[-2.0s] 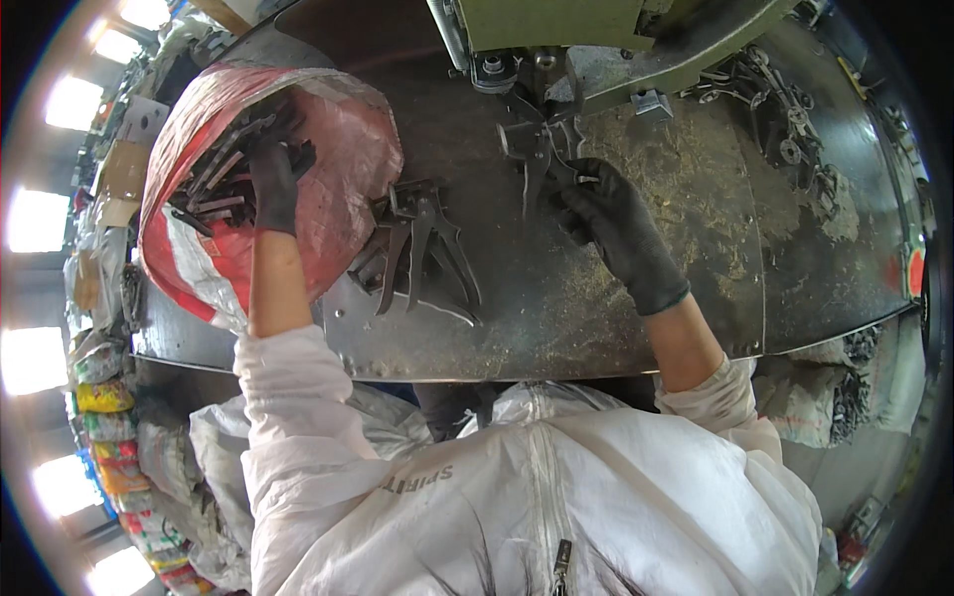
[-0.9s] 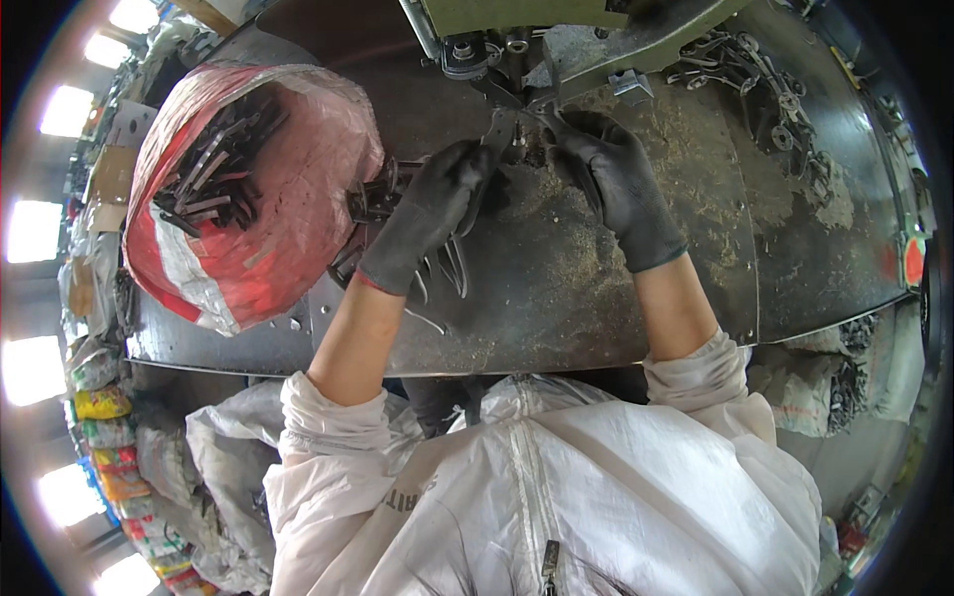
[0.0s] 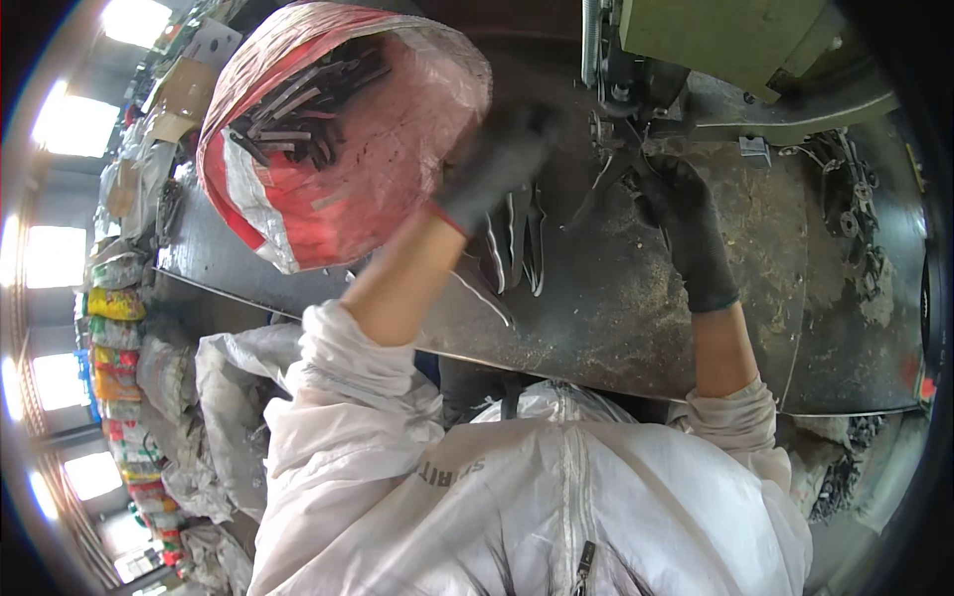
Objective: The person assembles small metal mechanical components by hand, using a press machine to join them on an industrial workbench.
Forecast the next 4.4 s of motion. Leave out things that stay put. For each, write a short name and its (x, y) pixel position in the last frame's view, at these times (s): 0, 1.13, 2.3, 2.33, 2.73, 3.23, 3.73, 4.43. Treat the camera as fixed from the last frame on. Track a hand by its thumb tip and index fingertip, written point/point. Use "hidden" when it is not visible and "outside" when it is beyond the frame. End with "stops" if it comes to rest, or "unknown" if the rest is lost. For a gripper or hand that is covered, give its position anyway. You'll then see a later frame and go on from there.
dark blade handle: hidden hidden (622, 211) (611, 201) (615, 145) (601, 155) (593, 174) (620, 188)
forked metal handle: hidden hidden (668, 150) (676, 148) (665, 154) (642, 159) (632, 163) (647, 183)
left hand: (536, 121)/(531, 112) (365, 141)/(365, 130) (626, 236)/(619, 217) (617, 236)/(610, 218) (627, 161)/(606, 169) (615, 161)/(610, 175) (379, 141)/(381, 134) (446, 135)/(449, 137)
right hand: (643, 168)/(641, 173) (630, 185)/(626, 169) (681, 161)/(679, 146) (687, 160)/(683, 147) (671, 165)/(660, 162) (642, 180)/(635, 163) (637, 180)/(630, 165) (646, 193)/(637, 188)

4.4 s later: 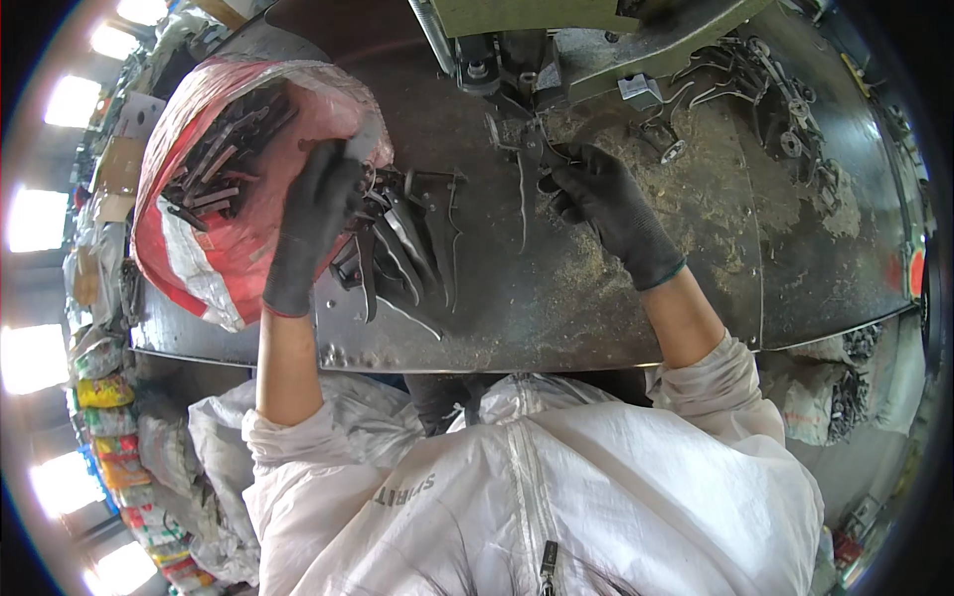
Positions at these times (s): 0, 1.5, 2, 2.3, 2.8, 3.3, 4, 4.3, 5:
dark blade handle: (358, 152) (493, 143) (510, 138) (520, 158) hidden hidden hidden hidden hidden
forked metal handle: (665, 134) (536, 132) (549, 123) (549, 137) hidden hidden hidden hidden hidden
dark blade handle: hidden hidden hidden hidden (539, 173) (470, 168) (503, 122) (511, 135) (521, 166)
forked metal handle: hidden hidden hidden hidden hidden (714, 89) (545, 123) (536, 129) (549, 151)
left hand: (343, 162)/(350, 163) (474, 139)/(475, 143) (336, 160)/(315, 152) (295, 160)/(275, 157) (529, 208)/(530, 178) (472, 188)/(470, 181) (503, 141)/(508, 138) (506, 150)/(512, 160) (242, 154)/(241, 143)
right hand: (555, 165)/(549, 162) (532, 143)/(531, 146) (562, 132)/(554, 128) (553, 161)/(547, 155) (620, 114)/(611, 99) (722, 126)/(719, 107) (555, 134)/(548, 127) (544, 152)/(543, 141) (542, 158)/(543, 157)

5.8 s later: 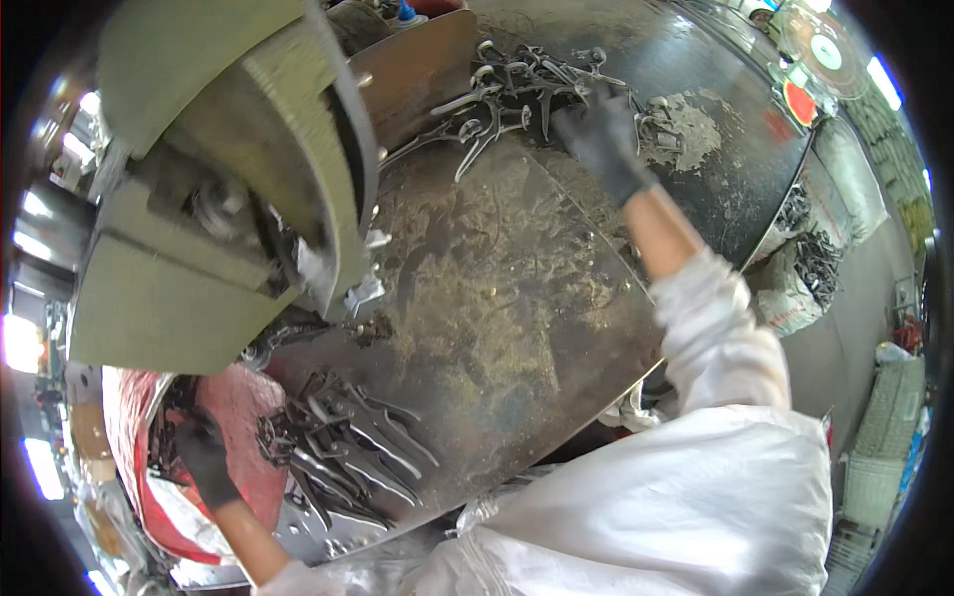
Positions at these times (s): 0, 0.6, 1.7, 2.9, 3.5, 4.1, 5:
dark blade handle: hidden (414, 350) (350, 304) (391, 348) (389, 398) hidden hidden
forked metal handle: hidden (575, 148) (369, 299) (402, 312) (408, 383) hidden hidden
dark blade handle: hidden hidden hidden hidden (194, 382) (339, 355) (357, 331)
forked metal handle: hidden hidden hidden (465, 283) (487, 267) (390, 297) (372, 318)
left hand: (187, 420)/(182, 409) (416, 385)/(429, 372) (357, 353)/(359, 337) (182, 414)/(187, 392) (217, 391)/(214, 389) (340, 376)/(346, 364) (362, 344)/(366, 340)
right hand: (568, 116)/(598, 86) (573, 184)/(581, 166) (374, 326)/(369, 312) (396, 343)/(393, 325) (503, 264)/(502, 252) (402, 304)/(396, 291) (383, 335)/(379, 323)

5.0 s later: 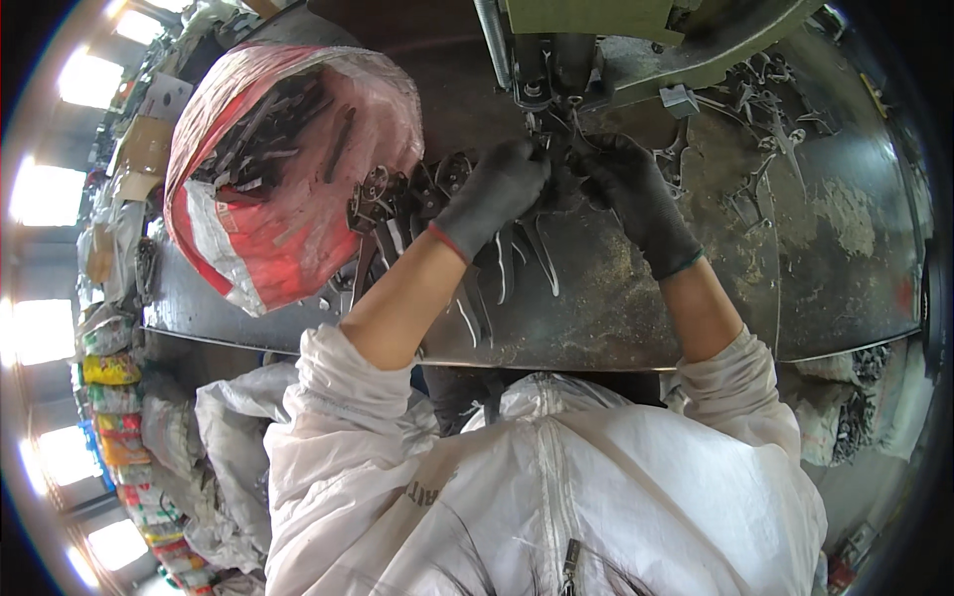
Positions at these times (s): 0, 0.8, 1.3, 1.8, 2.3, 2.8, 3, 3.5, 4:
red woven sack: (291, 171) (291, 171) (291, 171) (291, 171) (291, 171) (266, 154) (277, 157) (267, 161) (267, 161)
dark blade handle: (546, 146) (555, 177) hidden hidden hidden hidden hidden hidden hidden
dark blade handle: hidden (328, 123) (600, 180) (528, 137) (545, 142) (553, 157) (552, 147) (569, 181) hidden
forked metal handle: hidden hidden hidden (624, 135) (585, 142) (588, 141) (588, 134) (599, 166) hidden
left hand: (547, 159)/(545, 161) (338, 129)/(328, 117) (602, 211)/(597, 197) (526, 148)/(524, 157) (536, 159)/(539, 152) (331, 111)/(331, 98) (305, 135)/(307, 126) (291, 127)/(283, 119) (298, 139)/(296, 119)
right hand: (587, 160)/(581, 150) (589, 166)/(586, 162) (686, 154)/(670, 129) (635, 131)/(623, 124) (580, 161)/(577, 146) (598, 157)/(596, 151) (594, 152)/(594, 144) (597, 172)/(594, 162) (781, 143)/(794, 122)

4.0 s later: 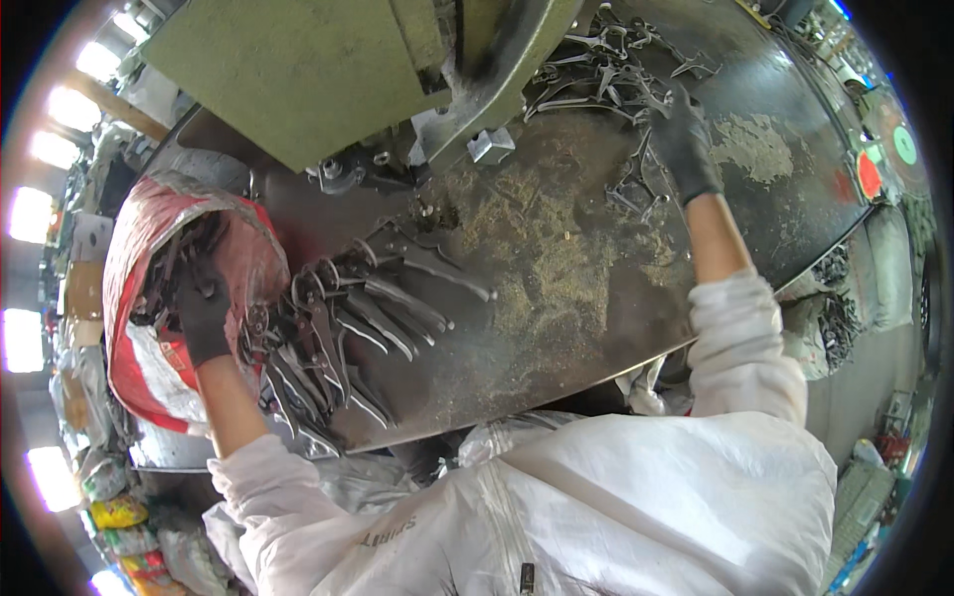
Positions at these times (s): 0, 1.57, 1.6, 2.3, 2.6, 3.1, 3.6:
dark blade handle: (201, 276) (423, 233) (424, 233) (425, 253) (405, 240) hidden hidden
forked metal handle: (659, 101) (451, 201) (453, 201) (448, 214) (445, 215) hidden hidden
dark blade handle: hidden hidden hidden hidden (309, 286) (368, 246) (398, 223)
forked metal handle: (638, 182) (638, 182) (638, 182) (638, 182) (638, 182) (586, 184) (440, 202)
left hand: (212, 271)/(205, 252) (325, 224)/(313, 219) (283, 223)/(275, 219) (216, 264)/(206, 252) (338, 285)/(333, 255) (381, 239)/(383, 243) (400, 224)/(408, 220)
right hand: (652, 115)/(661, 87) (458, 212)/(454, 207) (459, 212)/(455, 208) (449, 225)/(452, 223) (449, 228)/(445, 223) (591, 180)/(578, 161) (450, 209)/(450, 203)

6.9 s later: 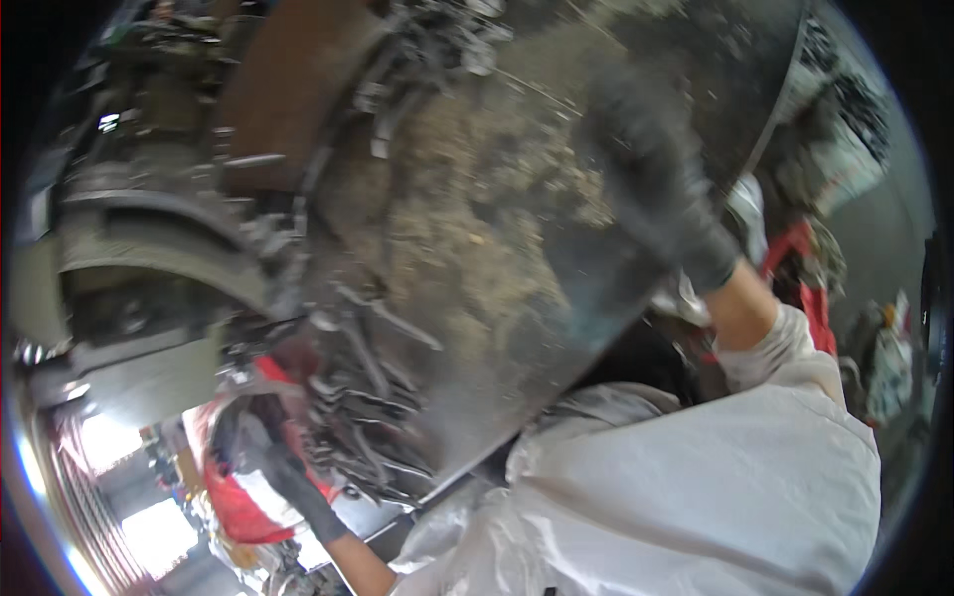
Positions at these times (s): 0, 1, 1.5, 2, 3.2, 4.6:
steel bowl: hidden hidden (753, 256) hidden hidden (834, 130)
dark blade handle: (250, 432) (506, 398) (481, 377) (467, 372) (456, 354) (236, 303)
left hand: (280, 449)/(280, 443) (505, 405)/(493, 384) (493, 382)/(480, 368) (475, 378)/(459, 365) (461, 373)/(441, 358) (266, 321)/(263, 316)
right hand: (623, 145)/(607, 106) (700, 268)/(698, 265) (758, 295)/(754, 288) unknown

